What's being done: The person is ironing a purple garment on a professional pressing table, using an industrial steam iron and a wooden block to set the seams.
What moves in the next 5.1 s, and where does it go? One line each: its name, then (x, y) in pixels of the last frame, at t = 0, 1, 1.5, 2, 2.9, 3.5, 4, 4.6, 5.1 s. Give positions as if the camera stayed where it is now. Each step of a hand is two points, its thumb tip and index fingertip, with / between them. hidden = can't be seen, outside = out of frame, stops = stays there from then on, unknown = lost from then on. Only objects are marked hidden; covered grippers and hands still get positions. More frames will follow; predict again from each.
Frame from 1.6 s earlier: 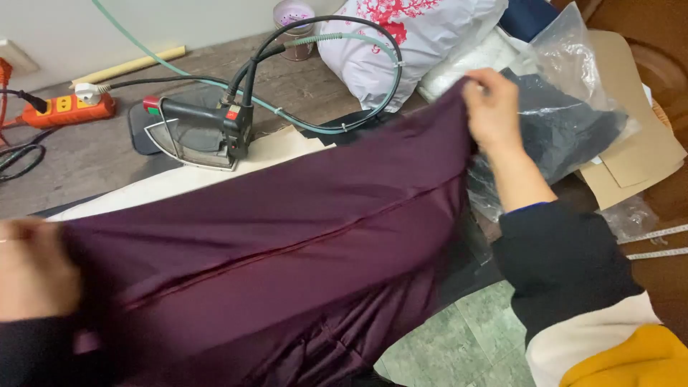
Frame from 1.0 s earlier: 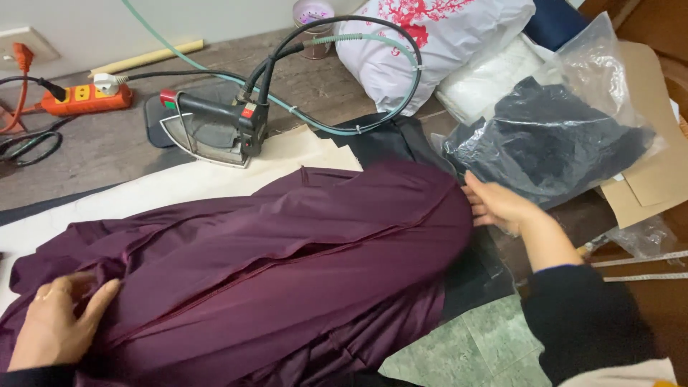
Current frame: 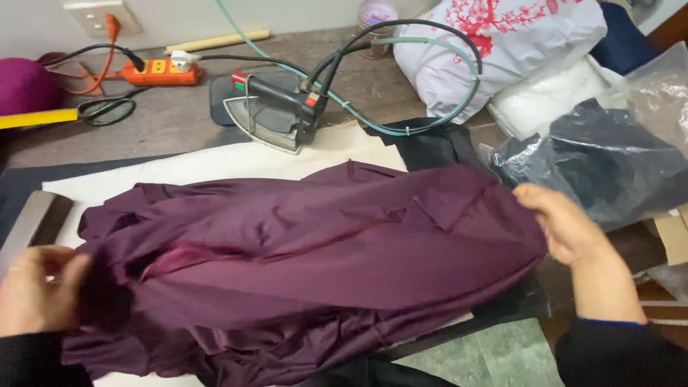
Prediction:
purple garment: (306, 258) (287, 274) (294, 268) (281, 264) (305, 260) (296, 263) (306, 262) (284, 260) (290, 257)
left hand: (87, 258)/(74, 258) (73, 373)/(65, 375) (140, 269)/(135, 277) (105, 290)/(99, 297) (75, 274)/(67, 279) (122, 274)/(105, 274) (93, 279)/(89, 284) (194, 331)/(177, 307) (156, 314)/(146, 301)
right hand: (515, 203)/(516, 202) (519, 184)/(519, 180) (489, 164)/(493, 163) (476, 162)/(503, 189) (545, 161)/(551, 155) (531, 204)/(523, 206) (543, 180)/(534, 176) (510, 210)/(519, 209) (531, 181)/(518, 196)

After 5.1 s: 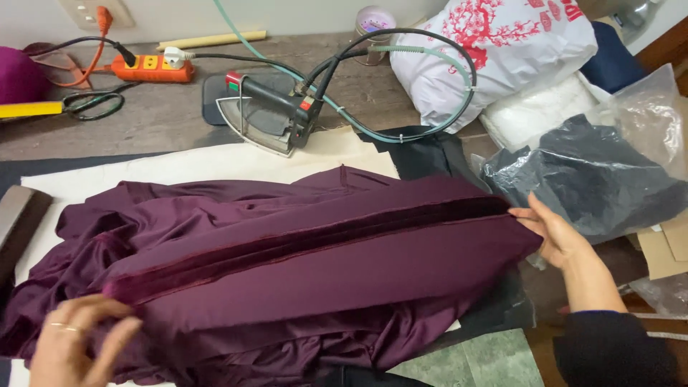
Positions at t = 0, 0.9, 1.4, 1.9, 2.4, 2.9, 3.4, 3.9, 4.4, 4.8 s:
purple garment: (279, 269) (274, 275) (230, 244) (230, 244) (256, 271) (252, 282) (262, 286) stops
steam iron: (264, 115) (264, 115) (267, 119) (320, 111) (540, 218) (508, 232) (435, 239) (321, 259) (189, 287) (268, 271)
wooden block: (16, 231) (16, 231) (16, 231) (16, 231) (16, 231) (16, 231) (16, 231) (16, 231) outside outside
left hand: (136, 326)/(127, 312) (87, 301)/(84, 291) unknown
right hand: (525, 198)/(511, 212) (454, 187)/(453, 168) (259, 107)/(271, 93) (304, 78)/(332, 93) (552, 194)/(588, 206) (511, 218)/(515, 218) (423, 232)/(444, 227) (293, 261)/(350, 246) (131, 303)/(213, 266) (226, 276)/(294, 250)

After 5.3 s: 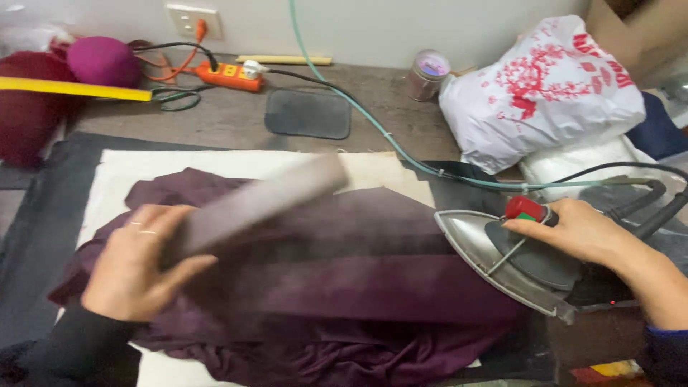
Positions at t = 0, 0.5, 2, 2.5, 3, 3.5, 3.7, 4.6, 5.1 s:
purple garment: (296, 279) (296, 279) (296, 279) (296, 279) (296, 279) (311, 259) (318, 253) (299, 263) (300, 264)
steam iron: (521, 258) (534, 199) (335, 134) stops
wooden block: (237, 215) (400, 226) (42, 224) (54, 221) (72, 215) stops
left hand: (209, 263)/(193, 215) (360, 265)/(358, 215) (59, 252)/(16, 247) (85, 179)/(62, 172) (236, 190)/(243, 185) (279, 228)/(268, 231) (220, 221)/(213, 228) (176, 285)/(160, 276) unknown
right hand: (503, 225)/(559, 235) (527, 155)/(561, 176) unknown

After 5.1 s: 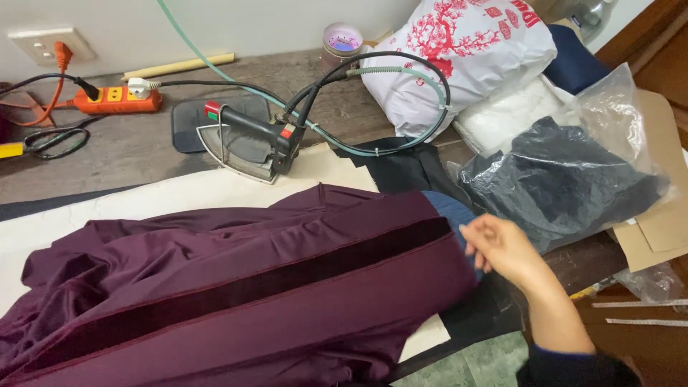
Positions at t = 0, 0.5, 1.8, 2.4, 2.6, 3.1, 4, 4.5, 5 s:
purple garment: (247, 294) (249, 295) (232, 298) (246, 302) (244, 302) (239, 303) (257, 295) stops
steam iron: (248, 143) (248, 143) (254, 152) (478, 228) (504, 248) (426, 257) (329, 148) (242, 136) (245, 134)
wooden block: outside outside outside outside outside outside outside outside (108, 249)
right hand: (464, 231)/(465, 239) (437, 224)/(435, 214) (212, 132)/(244, 130) (489, 210)/(509, 213) (503, 233)/(516, 239) (424, 266)/(455, 259) (281, 126)/(304, 131) (204, 118)/(224, 122) (459, 155)/(454, 158)

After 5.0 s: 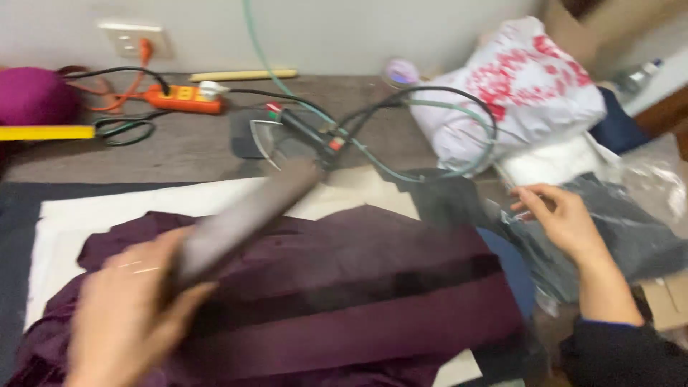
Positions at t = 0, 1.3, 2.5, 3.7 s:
purple garment: (290, 301) (311, 297) (250, 301) (280, 307)
wooden block: (220, 239) outside outside hidden
left hand: (209, 294)/(191, 240) outside (160, 270)/(152, 253) (80, 348)/(82, 315)
right hand: (520, 193)/(511, 195) (515, 293)/(517, 295) (517, 271)/(506, 286) (517, 306)/(532, 318)

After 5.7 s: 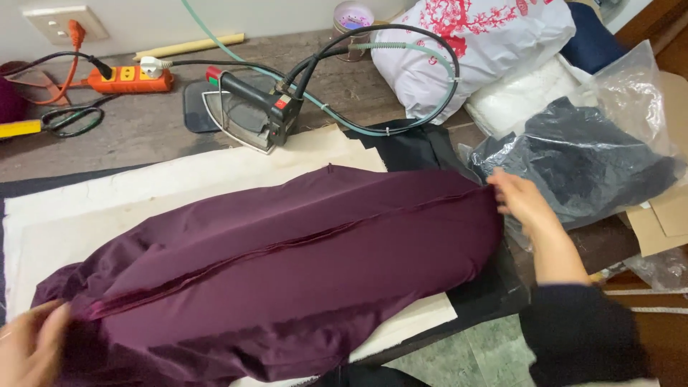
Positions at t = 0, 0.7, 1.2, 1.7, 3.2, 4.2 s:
left hand: (87, 298)/(93, 298) (50, 290)/(46, 303) (112, 352)/(96, 335) (71, 347)/(67, 324) (111, 310)/(106, 283) (84, 350)/(86, 321)
right hand: (494, 173)/(485, 188) (469, 163)/(473, 171) (499, 238)/(501, 238) (502, 227)/(503, 231) (450, 174)/(458, 169) (447, 188)/(451, 175)

